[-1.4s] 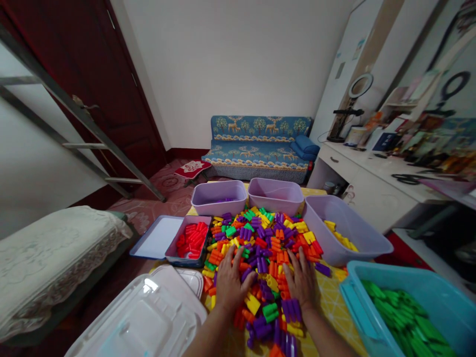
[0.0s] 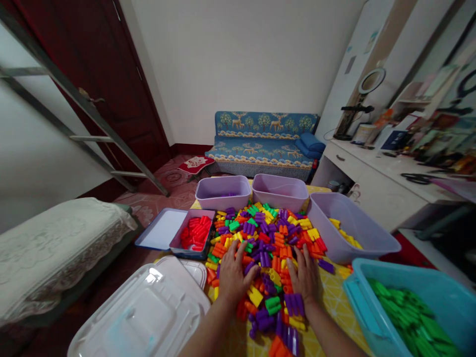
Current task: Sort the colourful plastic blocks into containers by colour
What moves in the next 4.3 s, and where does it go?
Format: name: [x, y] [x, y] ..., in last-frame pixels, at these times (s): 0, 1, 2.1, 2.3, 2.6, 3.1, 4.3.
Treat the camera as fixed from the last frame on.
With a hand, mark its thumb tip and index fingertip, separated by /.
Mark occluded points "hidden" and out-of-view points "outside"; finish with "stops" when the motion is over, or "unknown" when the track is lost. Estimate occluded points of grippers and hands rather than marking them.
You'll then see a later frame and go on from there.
purple plastic block: hidden hidden [233, 207] [230, 197] [226, 192] hidden hidden
left hand: [254, 266]/[246, 243] [252, 241]/[258, 226] [234, 209]/[235, 204] [233, 199]/[231, 198] [233, 188]/[230, 188] [235, 221]/[236, 210] [241, 237]/[247, 231]

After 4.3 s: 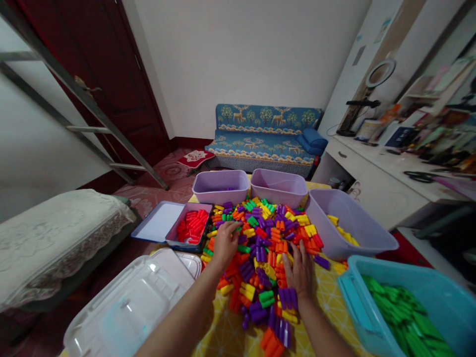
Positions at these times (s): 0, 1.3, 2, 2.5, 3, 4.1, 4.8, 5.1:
yellow plastic block: [249, 232] [242, 233] [240, 234] [244, 240] stops
left hand: [237, 231]/[243, 225] [240, 236]/[241, 232] [238, 236]/[239, 235] [244, 243]/[244, 230] stops

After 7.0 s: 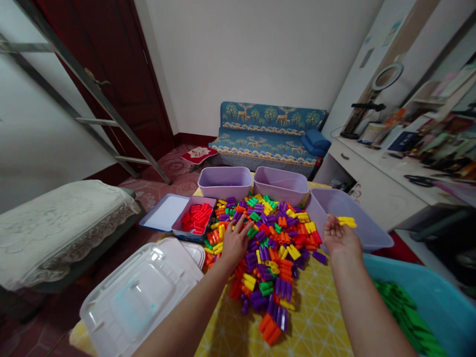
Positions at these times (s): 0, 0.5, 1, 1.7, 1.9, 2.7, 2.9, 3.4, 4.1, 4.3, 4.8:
right hand: [340, 227]/[339, 221] [342, 229]/[345, 223] [325, 227]/[327, 226] [276, 233]/[275, 232] [268, 237]/[269, 235] [286, 238]/[286, 235] [291, 242]/[293, 236] [261, 241]/[260, 234] [261, 236]/[254, 224] [264, 236]/[260, 228] [261, 244]/[259, 236]

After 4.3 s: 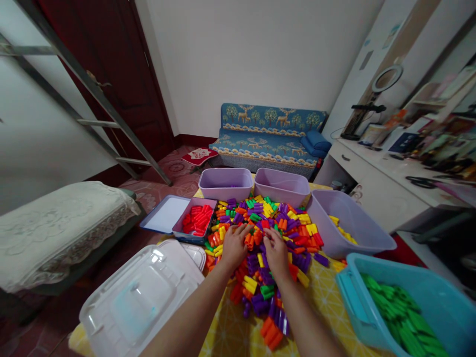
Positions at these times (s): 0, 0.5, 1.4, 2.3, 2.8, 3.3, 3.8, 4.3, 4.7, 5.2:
red plastic block: hidden hidden [263, 233] [263, 233] [262, 235] [260, 236] [253, 229] hidden hidden hidden
left hand: [242, 245]/[252, 226] [242, 245]/[252, 225] [243, 245]/[252, 225] [243, 245]/[252, 225] [242, 245]/[252, 226] [245, 236]/[253, 229] [253, 229]/[252, 226] [217, 214]/[218, 212] [230, 239]/[232, 227] [234, 238]/[239, 226]
right hand: [265, 238]/[261, 230] [262, 247]/[260, 238] [262, 248]/[258, 243] [262, 247]/[260, 240] [261, 242]/[255, 242] [258, 249]/[253, 244] [259, 251]/[253, 246] stops

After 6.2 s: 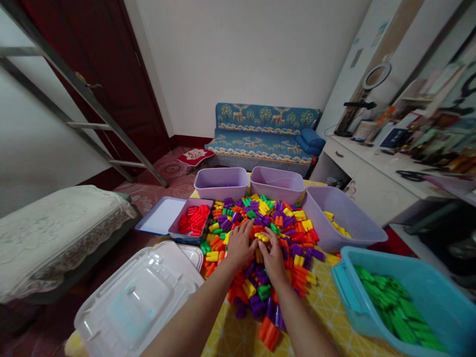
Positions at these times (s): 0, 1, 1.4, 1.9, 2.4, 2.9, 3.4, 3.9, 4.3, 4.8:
yellow plastic block: [262, 237] [324, 214] hidden hidden hidden hidden hidden hidden hidden hidden
right hand: [261, 241]/[264, 229] [317, 216]/[323, 218] [303, 233]/[303, 229] [273, 240]/[279, 231] [299, 247]/[307, 243] [278, 241]/[281, 231] [286, 283]/[293, 263] [280, 248]/[287, 235] [278, 245]/[277, 228] [282, 254]/[287, 239]

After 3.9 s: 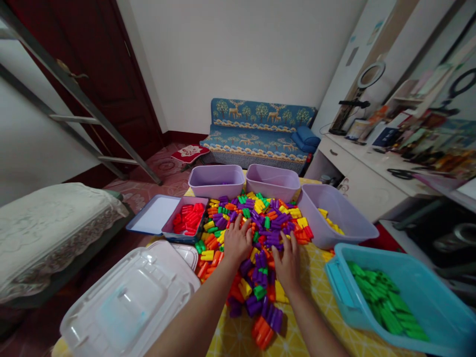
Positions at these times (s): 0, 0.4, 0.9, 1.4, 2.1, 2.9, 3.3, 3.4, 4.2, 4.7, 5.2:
right hand: [275, 246]/[282, 232] [273, 242]/[272, 226] [277, 251]/[282, 236] [276, 242]/[279, 229] [273, 245]/[273, 228] stops

